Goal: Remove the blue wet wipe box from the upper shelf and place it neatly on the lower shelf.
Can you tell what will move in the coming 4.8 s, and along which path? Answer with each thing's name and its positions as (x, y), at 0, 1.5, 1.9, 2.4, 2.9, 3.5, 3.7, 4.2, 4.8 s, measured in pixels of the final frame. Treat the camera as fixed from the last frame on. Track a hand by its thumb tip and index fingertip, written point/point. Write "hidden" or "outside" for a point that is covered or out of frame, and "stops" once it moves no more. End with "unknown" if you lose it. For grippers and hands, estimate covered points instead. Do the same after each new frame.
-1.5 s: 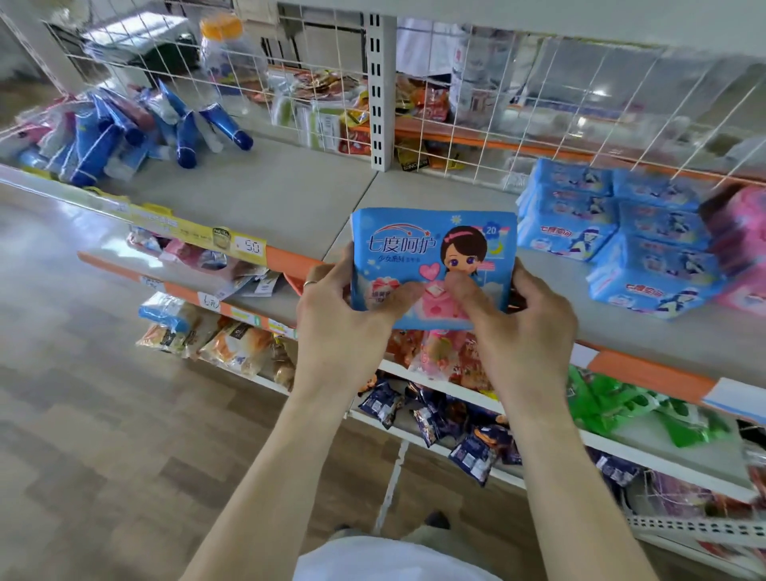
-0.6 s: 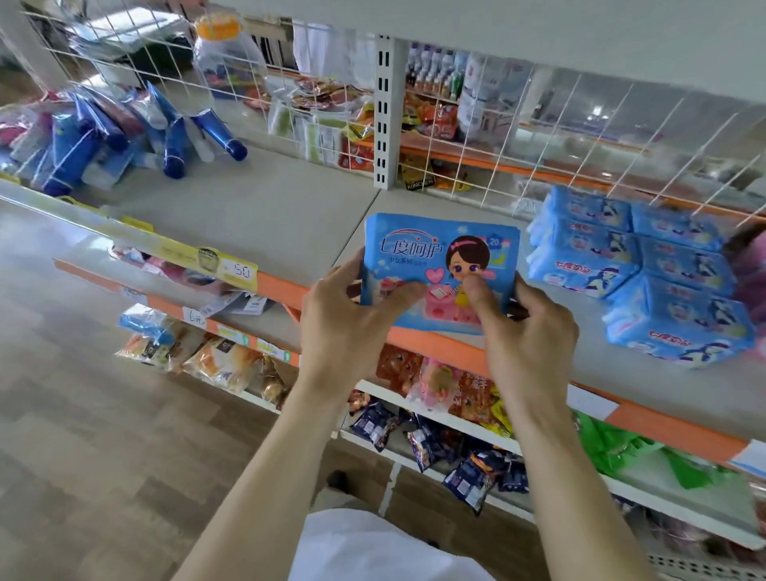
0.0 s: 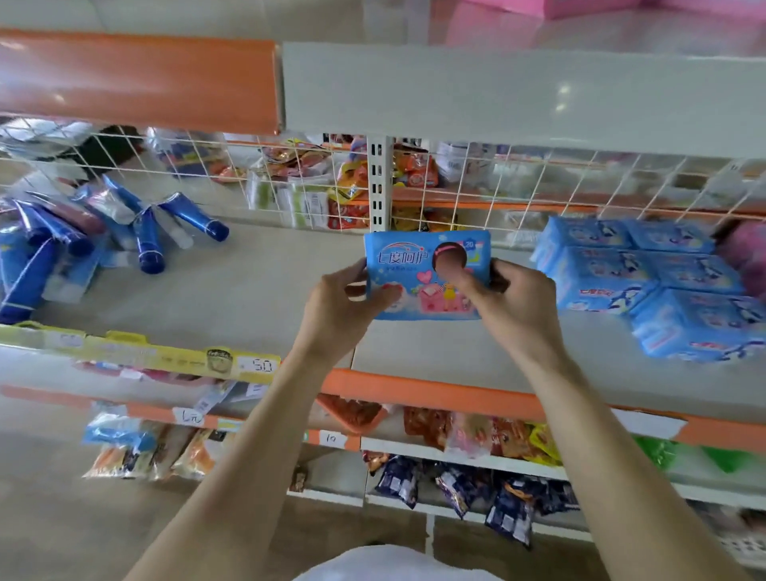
blue wipe pack with cartoon girl: (427, 274) (429, 244) (430, 245) (429, 232) stops
left hand: (393, 285)/(387, 266) (395, 255)/(382, 259) (410, 279)/(414, 245) (407, 275)/(420, 227) (407, 272)/(416, 228) (418, 306)/(409, 282) (439, 324)/(424, 284) (558, 344)/(520, 282) outside
right hand: (456, 270)/(467, 290) (458, 252)/(477, 249) (464, 264)/(460, 250) (454, 268)/(458, 231) (454, 274)/(454, 232) (459, 299)/(467, 257) (464, 309)/(478, 263) (619, 367)/(615, 290) outside

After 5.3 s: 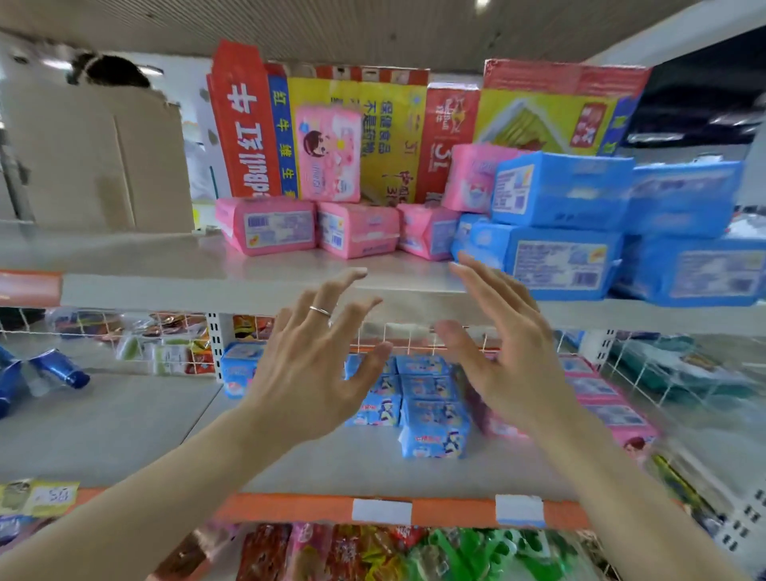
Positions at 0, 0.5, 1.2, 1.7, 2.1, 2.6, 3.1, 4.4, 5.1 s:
blue wipe pack with cartoon girl: (560, 190) (560, 190) (502, 166) (362, 452) (366, 481) (374, 462) (376, 455) (374, 471) (345, 508)
left hand: (385, 344)/(375, 303) (430, 314)/(420, 278) (351, 303)/(373, 292) (267, 424)/(323, 435) (301, 496)/(309, 476) (303, 511)/(301, 451) (308, 509)/(309, 451) (286, 526)/(288, 496) (249, 475)/(272, 505)
right hand: (445, 314)/(458, 262) (522, 193)/(615, 144) (494, 199)/(564, 143) (398, 514)/(401, 424) (424, 480)/(415, 462) (416, 503)/(411, 452) (419, 510)/(425, 447) (421, 516)/(414, 495) (417, 481)/(392, 494)

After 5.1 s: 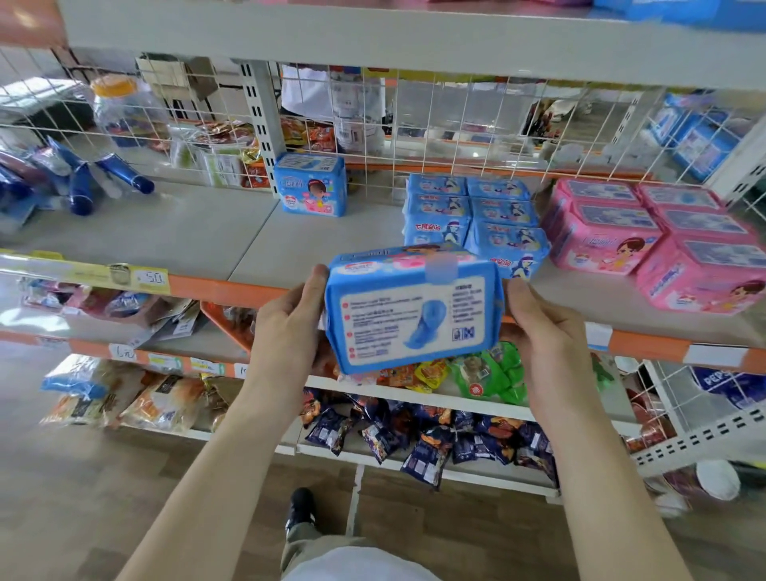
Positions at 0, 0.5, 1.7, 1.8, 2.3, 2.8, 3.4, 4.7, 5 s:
blue wipe pack with cartoon girl: (413, 308) (406, 263) (360, 214) (363, 214) (371, 203) (375, 194) (379, 186) stops
left hand: (317, 260)/(344, 290) (344, 260)/(347, 264) (314, 222)/(325, 217) (320, 220)/(329, 219) (336, 215)/(342, 209) (337, 221)/(345, 201) (346, 220)/(355, 192) (331, 224)/(334, 196) (346, 229)/(350, 207)
right hand: (510, 279)/(473, 293) (485, 274)/(466, 272) (367, 233)/(373, 235) (365, 230)/(372, 232) (361, 215)/(373, 214) (374, 196)/(395, 196) (365, 197)/(384, 194) (353, 210)/(360, 188) (355, 211)/(364, 189)

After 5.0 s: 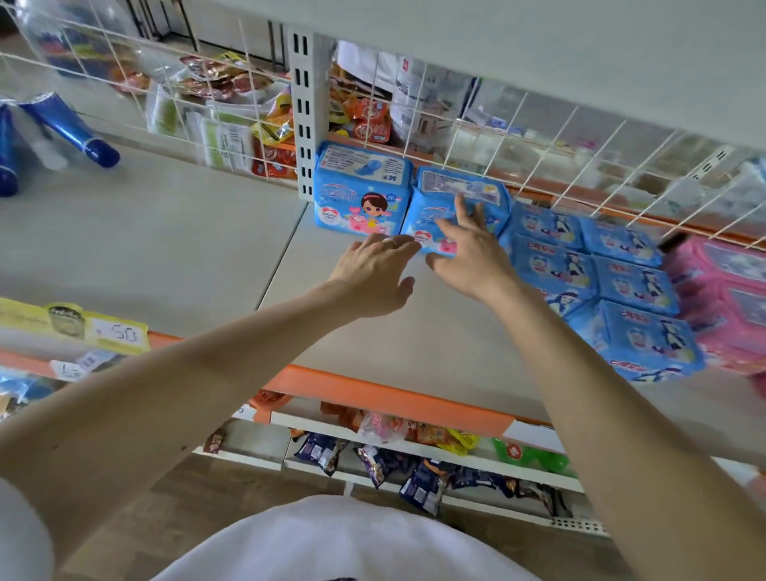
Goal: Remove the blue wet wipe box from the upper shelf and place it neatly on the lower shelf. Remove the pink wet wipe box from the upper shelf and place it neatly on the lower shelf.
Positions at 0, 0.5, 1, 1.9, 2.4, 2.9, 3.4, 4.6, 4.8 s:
blue wipe pack with cartoon girl: (456, 211) (463, 225) stops
small blue pack with penguin print: (554, 276) (555, 279) (572, 283) (566, 283) stops
left hand: (415, 278)/(419, 242) (525, 303)/(511, 260) (564, 299)/(520, 259) (556, 297)/(527, 268) (562, 300)/(518, 266) (630, 378)/(591, 332) (721, 461)/(671, 352) unknown
right hand: (430, 252)/(440, 216) (594, 361)/(632, 302) (620, 361)/(654, 302) (641, 369)/(667, 303) (636, 365)/(675, 304) (684, 391)/(694, 329) (740, 445)/(736, 368) unknown

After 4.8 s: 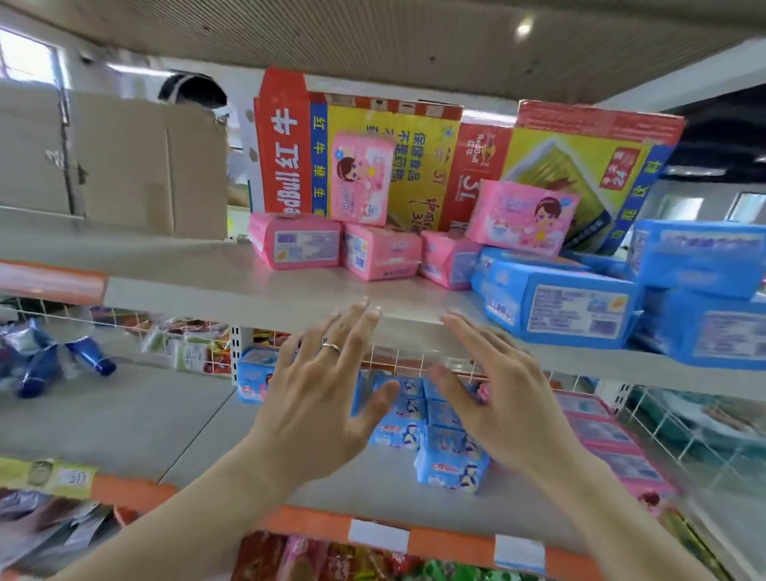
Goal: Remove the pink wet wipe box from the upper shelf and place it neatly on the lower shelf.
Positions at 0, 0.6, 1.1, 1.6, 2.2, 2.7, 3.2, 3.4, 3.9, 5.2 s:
pink wipe pack with cartoon girl: (360, 178) (360, 178) (360, 178) (355, 177) (350, 166) (387, 253) (473, 525) (495, 566) (475, 564) (520, 521)
left hand: (393, 380)/(374, 310) (387, 318)/(355, 273) (343, 249)/(327, 220) (316, 219)/(305, 206) (323, 219)/(296, 180) (341, 277)/(305, 214) (422, 525)/(397, 498) (431, 532)/(418, 527) (392, 580)/(400, 545) (485, 505)/(476, 500)
right hand: (431, 365)/(443, 314) (420, 276)/(416, 226) (362, 212)/(368, 167) (359, 180)/(383, 124) (351, 192)/(399, 146) (423, 285)/(500, 227) outside/(558, 488) outside/(589, 523) (531, 555)/outside (582, 544)/(576, 572)

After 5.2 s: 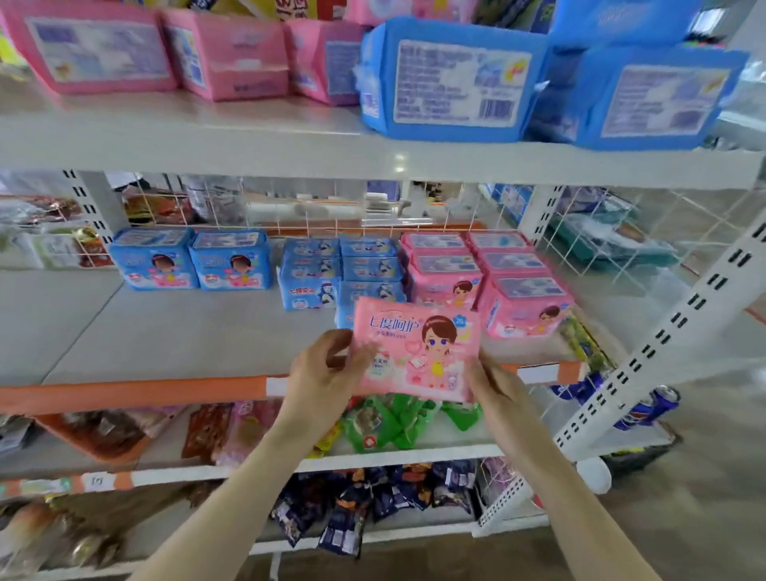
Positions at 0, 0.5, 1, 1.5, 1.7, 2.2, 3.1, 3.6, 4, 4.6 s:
pink wipe pack with cartoon girl: (414, 349) (475, 325) (459, 321) (452, 305) (452, 303) (454, 304) (457, 302) (456, 302) (449, 304) (449, 304)
left hand: (377, 340)/(372, 338) (451, 343)/(435, 328) (437, 343)/(419, 332) (431, 324)/(412, 315) (430, 322)/(412, 313) (432, 326)/(412, 313) (442, 323)/(453, 283) (447, 327)/(450, 280) (380, 344)/(372, 294) (383, 326)/(370, 295)
right hand: (470, 357)/(460, 381) (510, 337)/(511, 344) (486, 331)/(496, 331) (482, 313)/(503, 327) (480, 314)/(506, 326) (494, 325)/(520, 333) (505, 320)/(529, 276) (501, 319)/(527, 278) (510, 315)/(534, 278) (510, 315)/(524, 279)

